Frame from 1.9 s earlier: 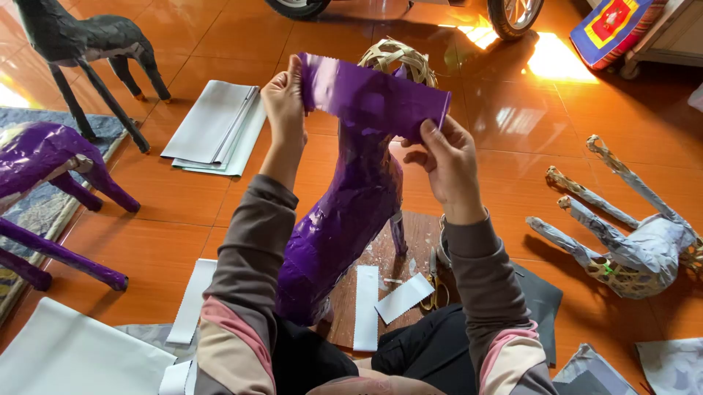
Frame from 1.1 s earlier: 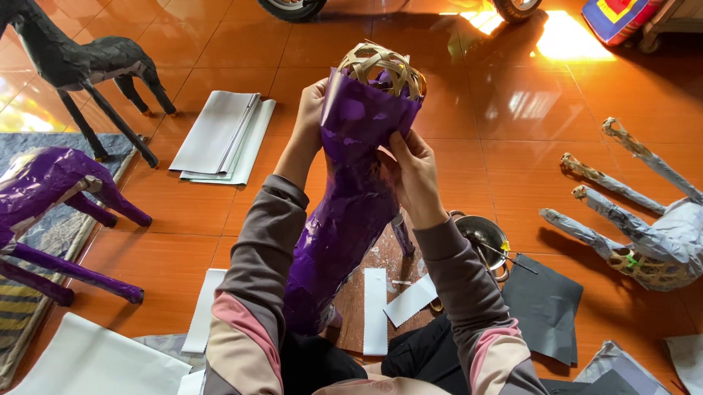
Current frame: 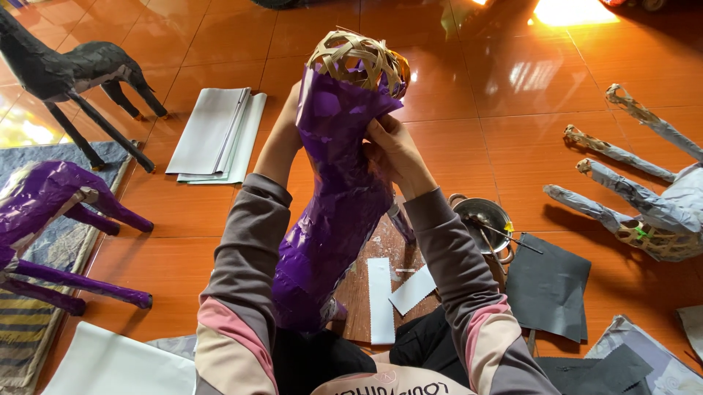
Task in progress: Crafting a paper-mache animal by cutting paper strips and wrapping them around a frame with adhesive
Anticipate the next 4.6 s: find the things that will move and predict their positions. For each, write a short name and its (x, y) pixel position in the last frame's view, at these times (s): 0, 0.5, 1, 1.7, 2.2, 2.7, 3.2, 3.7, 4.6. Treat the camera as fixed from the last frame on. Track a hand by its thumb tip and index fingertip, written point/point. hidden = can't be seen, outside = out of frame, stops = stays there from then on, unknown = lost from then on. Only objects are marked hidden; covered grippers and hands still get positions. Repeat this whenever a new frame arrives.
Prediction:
purple paper-mache animal: (343, 197) (345, 199) (341, 201) (341, 193) (342, 212) (355, 166) (380, 189) (372, 170) (354, 209)
wide purple paper strip: (346, 108) (349, 107) (352, 93) (354, 87) hidden hidden hidden hidden hidden
left hand: (338, 93)/(336, 89) (336, 87)/(331, 77) (297, 77)/(334, 83) (262, 127)/(293, 127) (324, 324)/(332, 321) (324, 256)/(316, 242) (357, 264)/(343, 254) (344, 236)/(337, 223) (385, 318)/(361, 299)
right hand: (362, 117)/(359, 120) (370, 122)/(368, 121) (394, 100)/(414, 82) (408, 132)/(404, 127) (388, 215)/(380, 193) (376, 217)/(380, 208) (369, 252)/(372, 241) (394, 227)/(405, 214) (492, 258)/(490, 243)

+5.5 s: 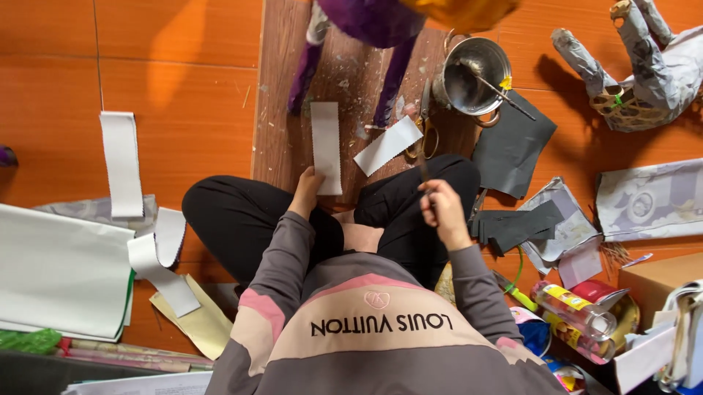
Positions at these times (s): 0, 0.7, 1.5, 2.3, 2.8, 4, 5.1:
white-backed purple paper strip: (325, 148) (332, 148) (328, 150) (324, 152) (328, 150) (399, 135) hidden
glue brush: (424, 170) (339, 168) (342, 162) (355, 146) (367, 143) hidden (476, 121)
left hand: (328, 174)/(318, 166) (327, 190)/(331, 176) (321, 176)/(313, 180) (317, 182)/(308, 175) (318, 193)/(327, 182) (310, 144)/(315, 131) outside
right hand: (430, 195)/(421, 185) (367, 198)/(355, 179) (368, 191)/(360, 180) (368, 168)/(358, 153) (385, 171)/(376, 150) (514, 111)/(514, 111) outside

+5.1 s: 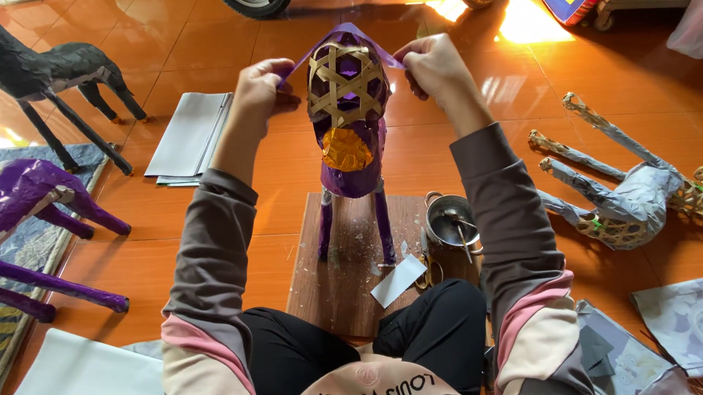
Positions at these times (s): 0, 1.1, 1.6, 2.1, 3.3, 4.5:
purple paper-mache animal: (351, 148) (350, 149) (346, 164) (351, 232) stops
bunch of long white-backed purple paper strips: (193, 387) (193, 387) (193, 387) (193, 387) outside (274, 315)
left hand: (273, 83)/(293, 67) (303, 99)/(304, 79) (310, 115)/(310, 87) unknown
right hand: (411, 62)/(390, 65) (401, 98)/(395, 83) (395, 135)/(390, 105) (416, 260)/(412, 251) (433, 283)/(433, 277) (292, 345)/(297, 335)

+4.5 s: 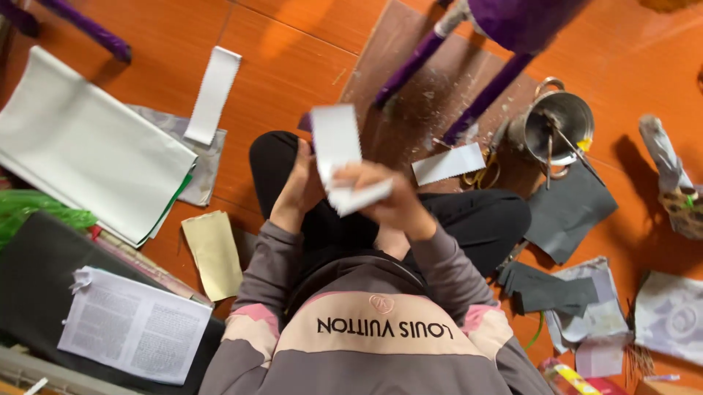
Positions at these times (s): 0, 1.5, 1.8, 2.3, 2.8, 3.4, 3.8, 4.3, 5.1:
bunch of long white-backed purple paper strips: (341, 159) (432, 215) (436, 213) (404, 197) (376, 195) (371, 201) (377, 217) (395, 230) (372, 207)
gold-handled scissors: (487, 167) (487, 167) (487, 167) (484, 165) (491, 167) (421, 253) (419, 257) (420, 254) (364, 272)
left hand: (304, 140)/(348, 147) (405, 216)/(412, 171) (415, 201)/(428, 184) (365, 174)/(373, 157) (375, 178)/(375, 170) (374, 190)/(374, 165) (377, 203)/(383, 183) (389, 212)/(400, 200) (365, 168)/(380, 171)
right hand: (351, 201)/(362, 193) (407, 212)/(415, 200) (406, 213)/(410, 200) (477, 176)/(490, 157) (483, 174)/(513, 155) (438, 275)/(401, 247) (443, 268)/(398, 251) (438, 255)/(402, 254) (370, 271)/(364, 255)

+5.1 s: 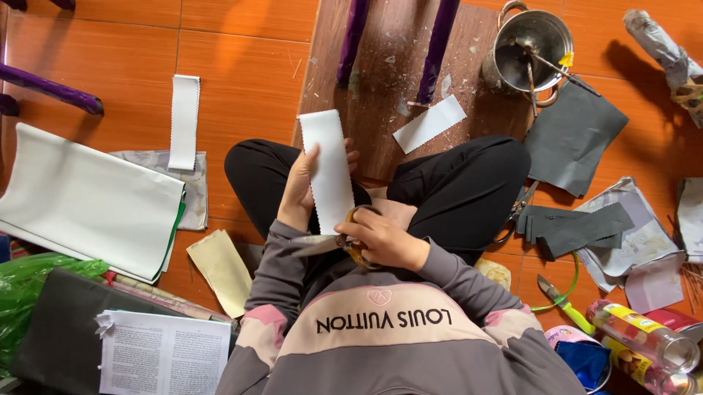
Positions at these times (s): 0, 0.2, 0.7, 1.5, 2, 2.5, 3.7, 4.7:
bunch of long white-backed purple paper strips: (327, 170) (298, 185) (318, 204) (373, 170) (383, 159) (459, 109) (454, 85) (336, 90)
glue brush: (532, 86) (532, 86) (532, 86) (532, 86) (532, 86) (532, 86) (539, 76) (371, 91)
gold-handled scissors: (346, 242) (376, 222) (392, 210) (388, 207) (401, 180) (469, 112) stops
left hand: (321, 139)/(341, 139) (334, 151)/(327, 134) (339, 175)/(345, 157) (335, 173)/(345, 162) (338, 172)/(343, 153) (352, 150)/(351, 147) (365, 142)/(362, 134) (362, 145)/(356, 141)
right hand: (352, 240)/(337, 224) (367, 243)/(356, 215) (402, 215)/(370, 204) (414, 198)/(370, 209) (410, 170)/(387, 195) (435, 109)/(442, 98) (537, 99)/(536, 98) (392, 127)/(385, 109)

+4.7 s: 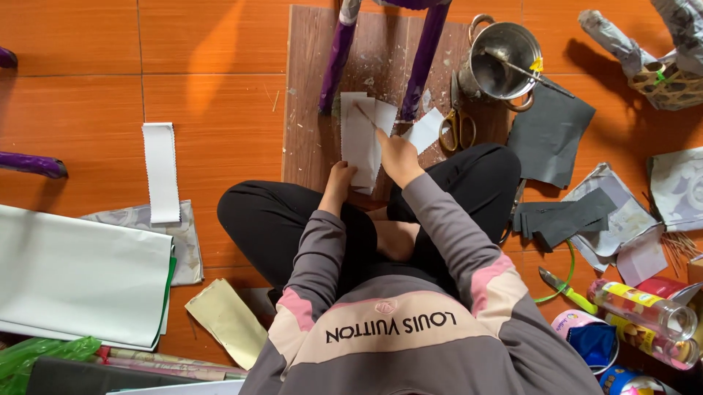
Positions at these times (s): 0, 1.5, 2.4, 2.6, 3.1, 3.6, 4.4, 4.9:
bunch of long white-backed purple paper strips: (360, 140) (367, 132) (389, 140) (397, 169) stops
serrated purple paper strip: hidden hidden hidden (371, 143) (391, 119) hidden outside outside
glue brush: (368, 118) (369, 117) (489, 94) (499, 72) (563, 90) stops
left hand: (356, 165)/(348, 161) (364, 186)/(355, 162) (361, 166)/(361, 160) (363, 146)/(365, 143) (384, 124)/(377, 90) unknown
right hand: (389, 148)/(379, 131) (381, 147)/(375, 130) (484, 133)/(488, 115) (481, 114)/(489, 91) (425, 110)/(421, 108) unknown

